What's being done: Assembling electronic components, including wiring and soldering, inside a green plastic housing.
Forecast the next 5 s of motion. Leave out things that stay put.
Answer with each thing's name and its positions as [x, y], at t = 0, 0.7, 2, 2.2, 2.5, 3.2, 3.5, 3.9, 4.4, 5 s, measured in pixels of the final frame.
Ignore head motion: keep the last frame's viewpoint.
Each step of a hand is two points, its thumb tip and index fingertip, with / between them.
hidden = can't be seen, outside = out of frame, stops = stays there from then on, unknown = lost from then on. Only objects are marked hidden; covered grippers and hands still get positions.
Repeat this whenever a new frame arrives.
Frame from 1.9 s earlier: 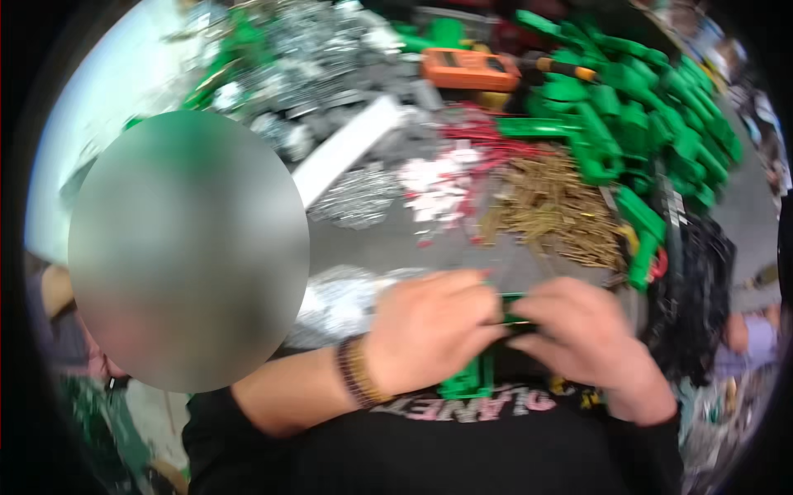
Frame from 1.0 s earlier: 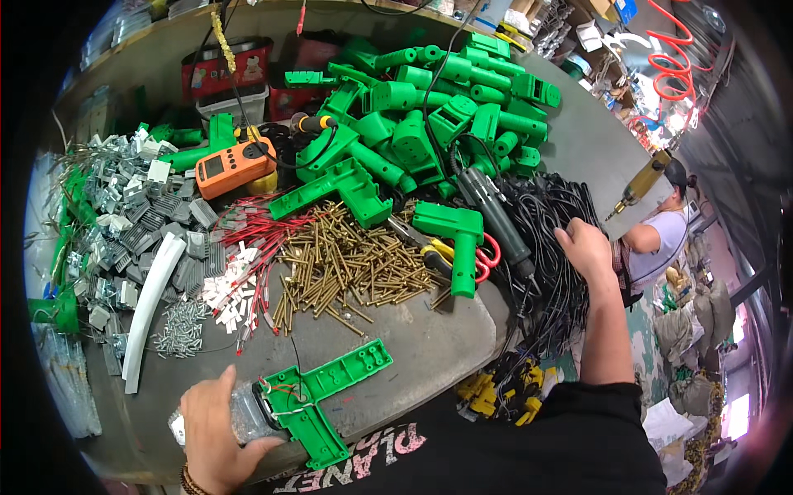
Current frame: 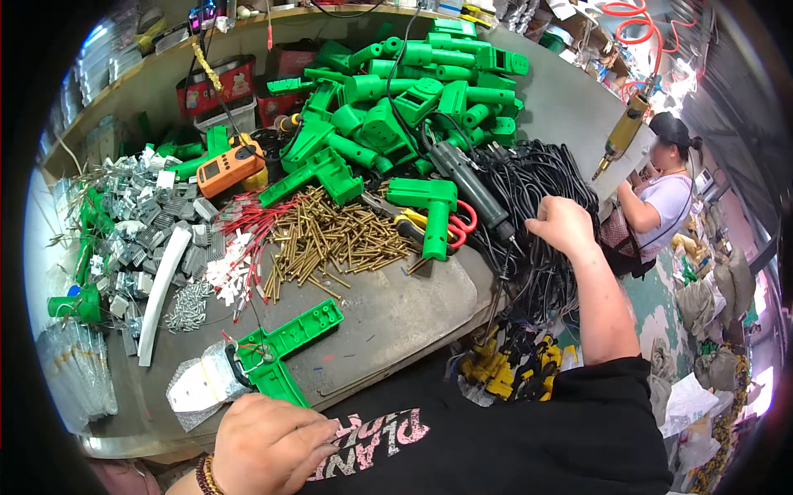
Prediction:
black power cord: [535, 225] [431, 295] [425, 284] [430, 287] [426, 288] [390, 295] [388, 299] [390, 304] [415, 308] [415, 309]
small white insulating sleeve: hidden hidden hidden hidden [273, 236] [289, 380] [294, 381] [304, 380] hidden hidden
left hand: [328, 449]/[329, 430] [395, 386]/[404, 357] [277, 250]/[281, 247] [274, 250]/[287, 242] [270, 232]/[268, 225] [278, 392]/[277, 380] [281, 392]/[280, 381] [296, 397]/[291, 379] [312, 400]/[312, 382] [340, 410]/[338, 398]
right hand: [539, 225]/[552, 218] [470, 167]/[489, 109] [345, 374]/[348, 363] [346, 372]/[348, 360] [336, 361]/[342, 354] [319, 382]/[312, 366] [318, 379]/[307, 367] [316, 383]/[309, 374] [343, 394]/[345, 377] [358, 391]/[344, 366]

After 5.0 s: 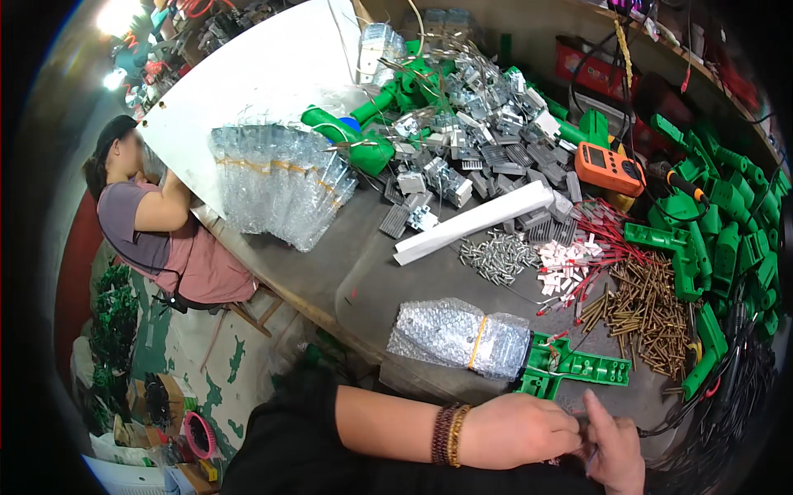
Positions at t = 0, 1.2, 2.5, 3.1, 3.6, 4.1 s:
black power cord: [657, 429] [662, 405] [658, 401] [681, 391] [674, 392] [674, 391]
left hand: [552, 459]/[562, 451] [544, 383]/[566, 369] [546, 403]/[552, 390] [572, 374]/[577, 300] [580, 362]/[590, 352] [587, 363]/[591, 356]
right hand: [557, 444]/[573, 421] [573, 386]/[577, 383] [565, 411]/[574, 394] [600, 408]/[606, 391] [592, 372]/[598, 362] [598, 369]/[619, 347]

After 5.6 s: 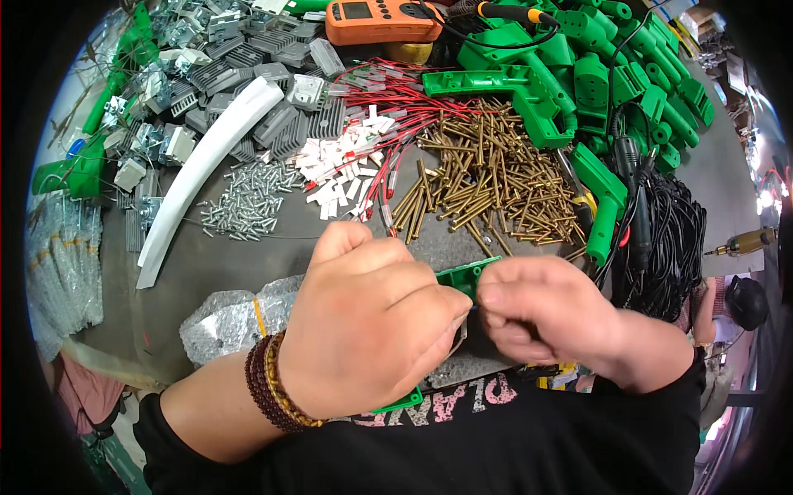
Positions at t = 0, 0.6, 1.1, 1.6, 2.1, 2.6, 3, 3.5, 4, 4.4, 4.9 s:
black power cord: [601, 282] [598, 279] [588, 285] [489, 308] [490, 331] [532, 299] hidden hidden hidden hidden hidden
small white insulating sleeve: hidden hidden hidden hidden [328, 196] [504, 257] [500, 288] [484, 287] [479, 295] [475, 301] [468, 303]
left hand: [441, 322]/[450, 310] [443, 325]/[449, 316] [448, 322]/[447, 311] [459, 322]/[455, 313] [457, 325]/[469, 316] [453, 304]/[452, 296] [450, 307]/[451, 299] [447, 309]/[467, 277] [454, 313]/[480, 266] [457, 318]/[472, 280] [447, 312]/[447, 304]
right hand: [474, 319]/[494, 305] [468, 318]/[494, 298] [470, 311]/[502, 311] [479, 347]/[498, 298] [336, 200]/[339, 184] [507, 266]/[504, 252] [505, 301]/[508, 287] [492, 302]/[500, 284] [489, 315]/[487, 297] [490, 307]/[498, 288] [504, 282]/[503, 276]

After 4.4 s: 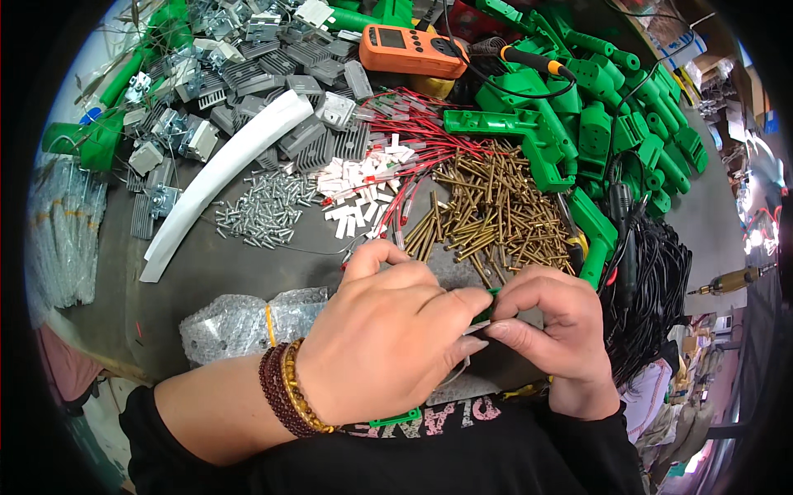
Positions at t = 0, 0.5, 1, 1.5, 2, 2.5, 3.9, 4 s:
black power cord: hidden hidden [585, 319] [510, 318] [533, 326] stops
small white insulating sleeve: [477, 327] [471, 328] [423, 346] stops
black and orange soldering iron: [517, 56] [517, 56] [517, 56] [517, 56] [522, 51] [624, 233] [581, 269] [580, 269]
thin solder wire: [312, 251] [312, 251] [312, 251] [312, 251] [339, 250] [368, 252] [204, 245] [203, 246]
long white folded paper strip: [218, 173] [218, 173] [218, 173] [218, 173] [218, 173] [193, 168] [215, 126] [215, 126]
left hand: [460, 341]/[478, 306] [450, 334]/[452, 327] [351, 421]/[337, 258] [277, 375]/[282, 259] [331, 269]/[321, 250] [331, 262]/[335, 257] [378, 351]/[390, 342] [378, 351]/[391, 342]
right hand: [490, 333]/[498, 316] [505, 311]/[504, 306] [507, 349]/[515, 322] [517, 321]/[519, 303] [533, 70]/[539, 36] [694, 217]/[673, 189] [663, 236]/[642, 218] [663, 237]/[641, 218]

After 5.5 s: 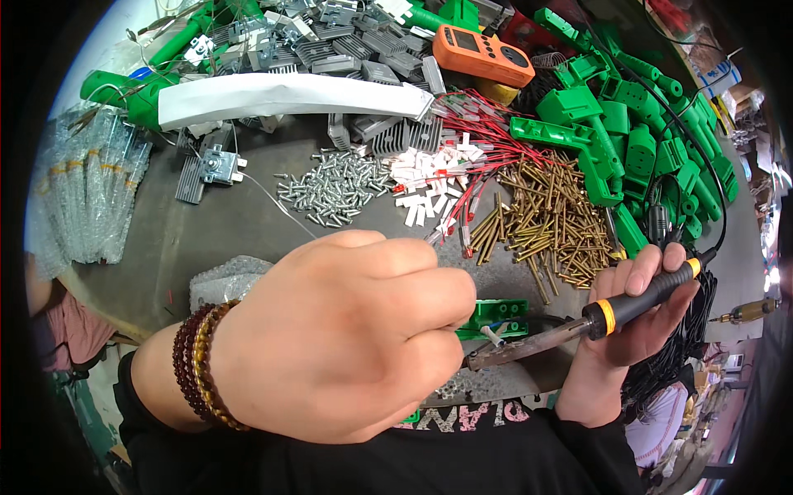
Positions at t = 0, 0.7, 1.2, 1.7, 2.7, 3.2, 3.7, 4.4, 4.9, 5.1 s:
black power cord: [560, 322] [560, 322] [560, 322] [560, 322] [560, 322] [560, 322] [560, 322] [560, 322] [633, 339] [570, 330]
small white insulating sleeve: [491, 335] [491, 335] [491, 335] [491, 335] [491, 335] [491, 335] [491, 335] [491, 335] [487, 360] [485, 358]
black and orange soldering iron: [601, 319] [603, 322] [603, 328] [601, 326] [601, 289] [606, 280] [605, 277] [615, 77] [577, 74] [577, 74]
thin solder wire: [285, 210] [290, 211] [287, 213] [284, 211] [427, 298] [437, 285] [443, 272] [347, 255] stops
long white folded paper strip: [295, 95] [295, 95] [295, 95] [295, 95] [295, 95] [295, 95] [295, 95] [346, 149] [311, 164] [311, 164]
left hand: [408, 369]/[422, 357] [413, 372]/[423, 358] [415, 368]/[442, 356] [408, 363]/[423, 353] [342, 316]/[345, 293] [357, 303]/[355, 284] [371, 285]/[366, 263] [273, 146]/[279, 59] [384, 365]/[407, 351] [384, 371]/[396, 359]
right hand: [699, 286]/[673, 260] [703, 294]/[677, 264] [705, 306]/[681, 272] [705, 306]/[679, 272] [691, 296]/[671, 243] [693, 294]/[673, 240] [691, 292]/[672, 239] [611, 82]/[616, 69] [506, 338]/[516, 319] [506, 349]/[510, 335]

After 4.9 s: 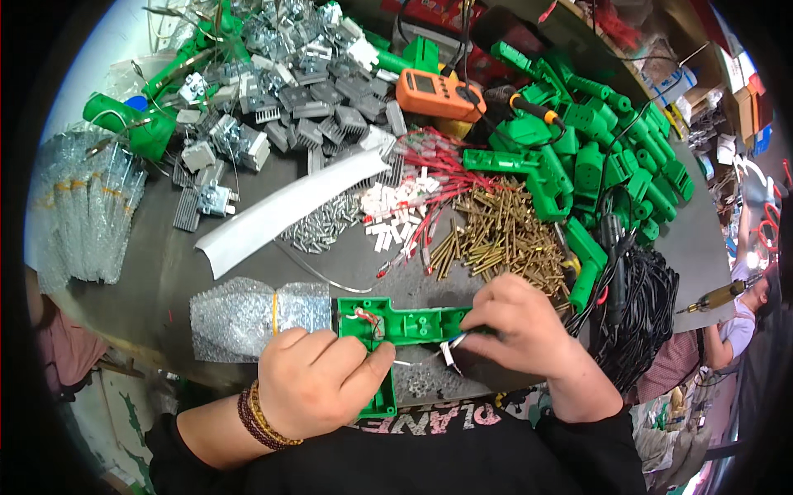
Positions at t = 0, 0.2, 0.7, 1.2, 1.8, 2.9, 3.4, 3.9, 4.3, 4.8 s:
black power cord: [572, 327] [522, 323] [558, 318] [562, 315] [523, 320] stops
small white insulating sleeve: [456, 338] [452, 340] [408, 352] [413, 346] [397, 328] stops
small white insulating sleeve: [447, 354] [443, 351] [441, 350] [457, 343] [448, 295] stops
gray plastic trigger piece: hidden hidden hidden hidden hidden hidden hidden [301, 138] [297, 117] [336, 391]
left hand: [362, 367]/[381, 353] [362, 374]/[372, 361] [367, 379]/[369, 369] [372, 376]/[376, 357] [348, 353]/[351, 320] [323, 366]/[342, 330] [215, 213]/[227, 174] [285, 159]/[288, 125] [273, 129]/[280, 102] [345, 421]/[352, 391]
right hand: [466, 340]/[473, 322] [465, 348]/[467, 336] [438, 353]/[430, 340] [448, 339]/[439, 326] [396, 399]/[379, 375] [401, 389]/[380, 368] [415, 411]/[393, 402] [409, 415]/[391, 409] [406, 420]/[391, 410] [400, 417]/[378, 409]

